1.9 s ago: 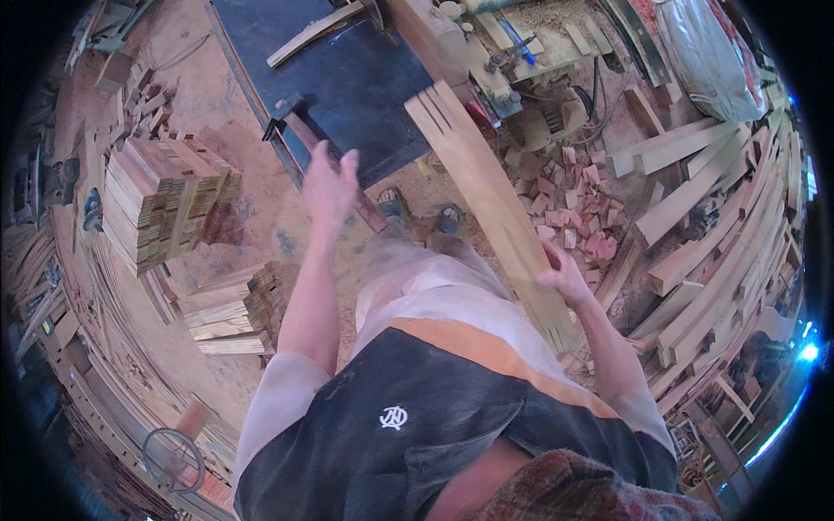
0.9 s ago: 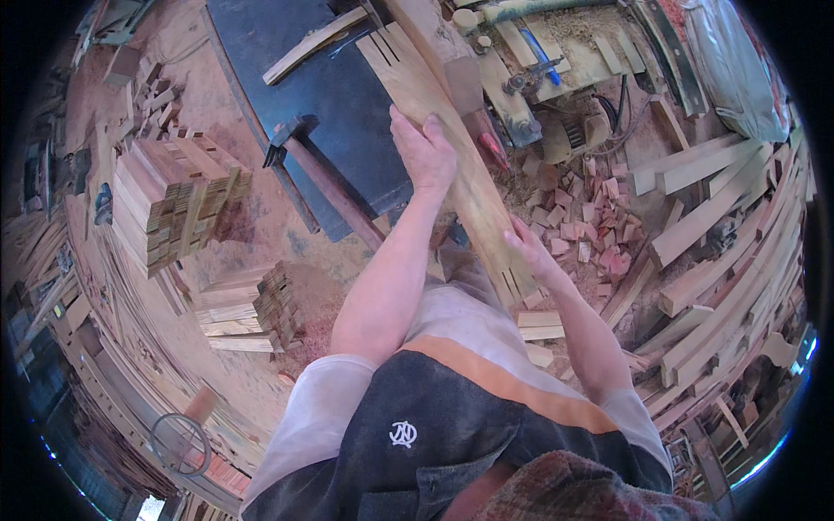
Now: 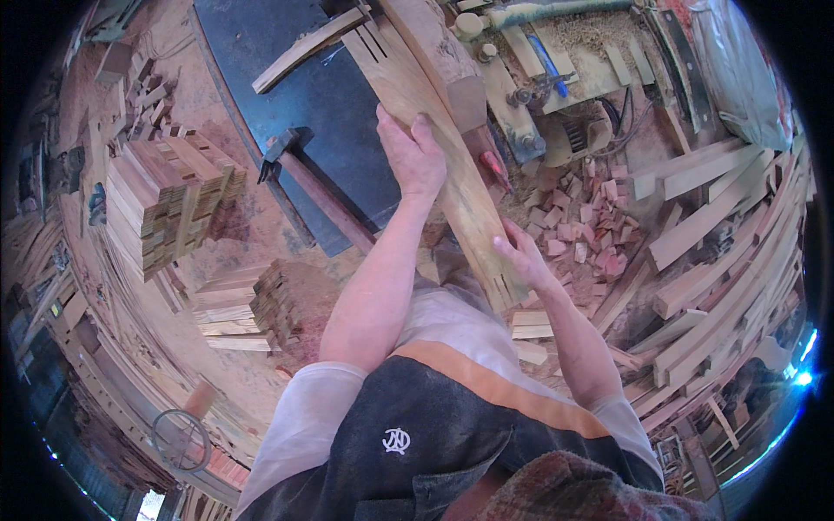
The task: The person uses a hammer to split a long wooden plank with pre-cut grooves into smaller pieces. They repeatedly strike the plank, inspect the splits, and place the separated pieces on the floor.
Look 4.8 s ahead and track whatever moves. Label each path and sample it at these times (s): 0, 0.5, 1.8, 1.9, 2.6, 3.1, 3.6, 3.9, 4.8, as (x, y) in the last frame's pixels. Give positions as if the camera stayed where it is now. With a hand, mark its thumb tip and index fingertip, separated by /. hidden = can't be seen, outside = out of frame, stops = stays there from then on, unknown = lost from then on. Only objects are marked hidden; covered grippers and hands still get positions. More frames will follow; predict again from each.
long wooden plank with slotted ends: (447, 162) (447, 159) (456, 268) (457, 266) (494, 288) (504, 304) (505, 319) (504, 321) (489, 285)
claw hammer with wooden handle: (318, 189) (318, 189) (318, 189) (318, 189) (344, 203) (302, 167) (475, 75) (490, 45) (316, 214)
left hand: (421, 118)/(379, 104) (419, 116)/(379, 102) (480, 310)/(453, 256) (478, 312)/(453, 256) (356, 202)/(318, 181) (331, 213)/(317, 162) (493, 99)/(536, 99) (496, 71)/(545, 76) (341, 231)/(312, 210)
right hand: (493, 241)/(492, 217) (492, 239)/(489, 215) (526, 387)/(532, 331) (527, 384)/(533, 329) (518, 366)/(526, 309) (518, 377)/(526, 326) (503, 383)/(520, 344) (501, 382)/(518, 346) (509, 349)/(518, 301)

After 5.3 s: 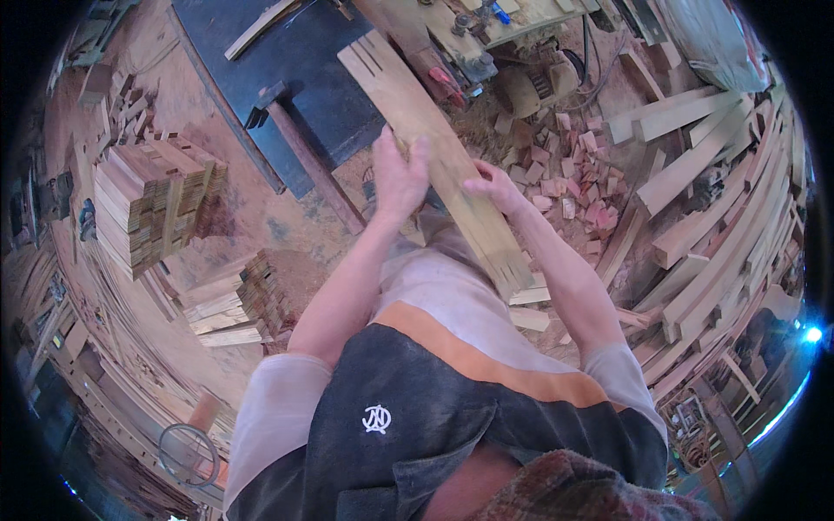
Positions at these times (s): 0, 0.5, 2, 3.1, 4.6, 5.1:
long wooden plank with slotted ends: (443, 159) (419, 108) (416, 115) (429, 161) (408, 100) (404, 87)
claw hammer with wooden handle: (306, 158) (306, 158) (303, 160) outside (301, 125) (301, 125)
left hand: (420, 139)/(384, 121) (400, 78)/(356, 76) (310, 148)/(274, 137) (433, 25)/(454, 17) (385, 61)/(343, 60) (377, 54)/(336, 52)
right hand: (464, 184)/(457, 165) (464, 150)/(459, 132) (461, 164)/(463, 148) (474, 218)/(474, 194) (455, 148)/(456, 136) (446, 139)/(446, 128)

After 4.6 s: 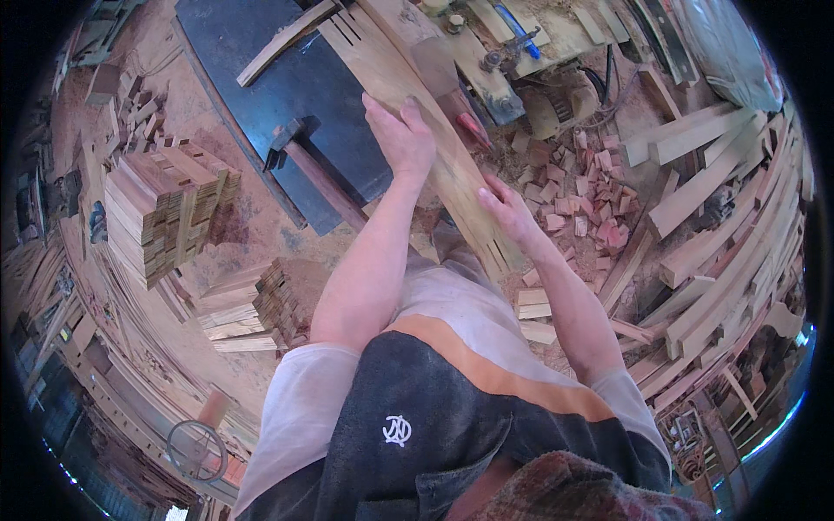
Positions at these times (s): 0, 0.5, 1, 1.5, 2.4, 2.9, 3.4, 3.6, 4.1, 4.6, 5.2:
long wooden plank with slotted ends: (433, 141) (428, 126) (427, 126) (425, 120) (419, 113) (420, 112) (416, 109) (417, 109) (459, 163) (477, 166) (509, 263)
left hand: (410, 100)/(365, 95) (401, 91)/(357, 85) (399, 90)/(355, 84) (398, 85)/(355, 80) (396, 80)/(352, 75) unknown
right hand: (478, 193)/(478, 174) (470, 184)/(469, 166) (469, 182)/(467, 165) (468, 177)/(466, 161) (467, 172)/(465, 165) (466, 166)/(464, 166) (464, 161)/(466, 168) (463, 161)/(466, 172) (505, 231)/(504, 222) (543, 308)/(542, 240) (603, 288)/(548, 280)

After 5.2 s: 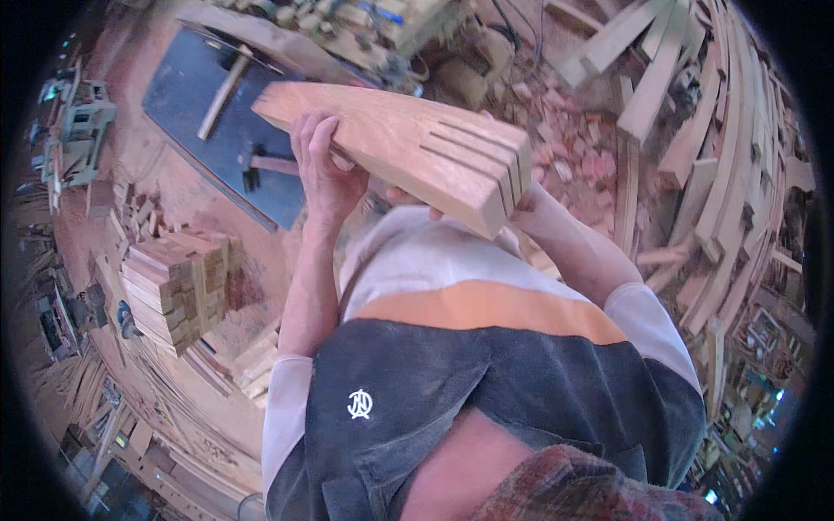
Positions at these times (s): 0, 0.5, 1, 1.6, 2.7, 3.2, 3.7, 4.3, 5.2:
long wooden plank with slotted ends: (384, 134) (386, 170) (391, 176) (394, 177) (409, 154) (383, 146) (359, 123) (345, 117) (388, 155)
claw hammer with wooden handle: (300, 169) (300, 169) (307, 167) (308, 168) (293, 274) (268, 193) stops
left hand: (366, 148)/(333, 117) (370, 182)/(335, 154) (326, 172)/(304, 162) (326, 166)/(308, 160) (306, 270)/(277, 272) (302, 175)/(271, 169) (339, 109)/(308, 119) (322, 100)/(294, 108) (277, 201)/(256, 201)
right hand: (484, 110)/(412, 122) (489, 174)/(418, 153) (495, 193)/(431, 164) (496, 200)/(433, 164) (494, 187)/(472, 178) (467, 193)/(452, 178) (446, 173)/(438, 166) (427, 164)/(423, 156) (467, 201)/(464, 187)

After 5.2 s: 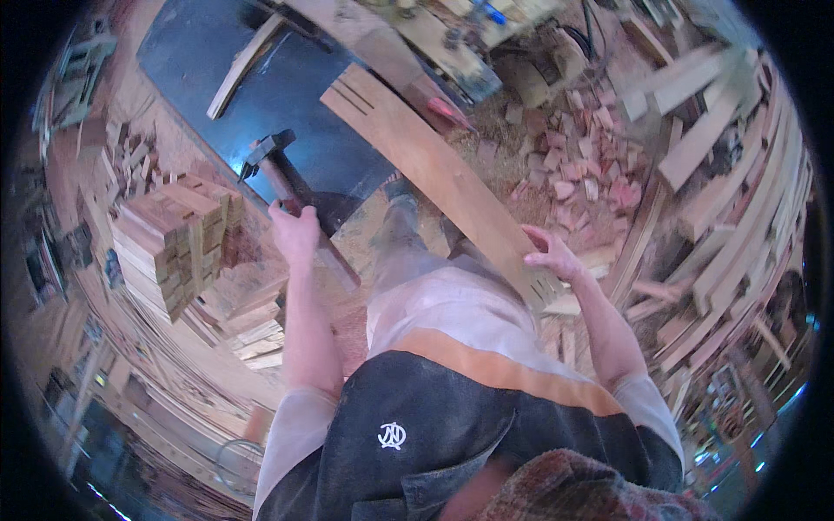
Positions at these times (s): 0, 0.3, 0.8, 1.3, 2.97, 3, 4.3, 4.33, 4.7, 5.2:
long wooden plank with slotted ends: (443, 176) (433, 195) (446, 207) (447, 204) (454, 177) (453, 175) (410, 128) stops
claw hammer with wooden handle: (297, 203) (254, 199) (385, 10) (380, 23) (321, 206) (327, 199) stops
left hand: (305, 206)/(278, 200) (283, 209)/(268, 187) (410, 29)/(441, 15) (387, 40)/(440, 13) (335, 196)/(294, 186) (345, 189)/(303, 177) (389, 104)/(341, 106) stops
right hand: (522, 262)/(514, 229) (504, 273)/(498, 242) (498, 275)/(497, 238) (502, 270)/(496, 239) (524, 252)/(514, 225) (524, 249)/(513, 223) (482, 207)/(475, 182) stops

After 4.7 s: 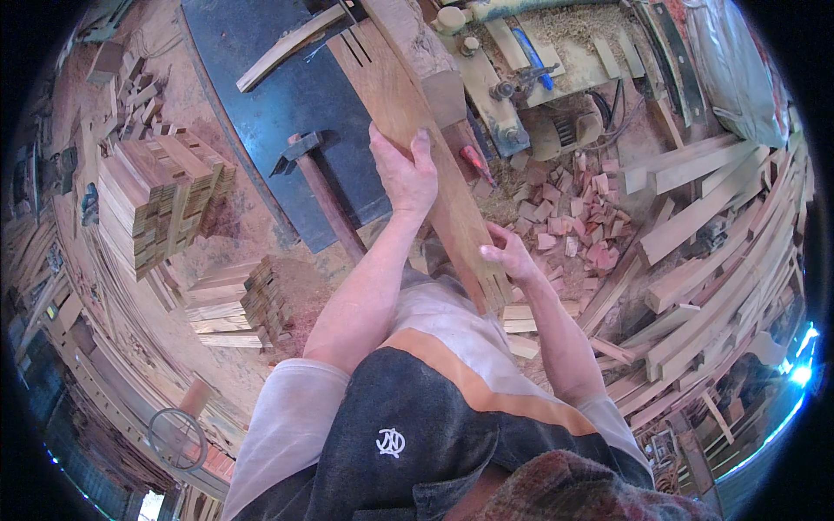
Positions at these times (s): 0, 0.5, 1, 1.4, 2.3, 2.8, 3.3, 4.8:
long wooden plank with slotted ends: (433, 162) (432, 158) (434, 164) (440, 191) (448, 211) (444, 222) (446, 222) (435, 166)
claw hammer with wooden handle: (328, 204) (328, 204) (328, 204) (315, 220) (392, 145) (462, 26) (387, 110) (334, 192)
left hand: (422, 133)/(376, 120) (421, 130)/(373, 117) (377, 171)/(328, 149) (324, 218)/(308, 211) (390, 187)/(391, 144) (488, 56)/(504, 41) (404, 145)/(404, 113) (417, 132)/(373, 120)
right hand: (479, 252)/(475, 223) (480, 249)/(473, 222) (479, 250)/(474, 224) (492, 281)/(489, 251) (490, 287)/(487, 260) (479, 291)/(478, 260) (482, 289)/(480, 260) (480, 243)/(475, 222)

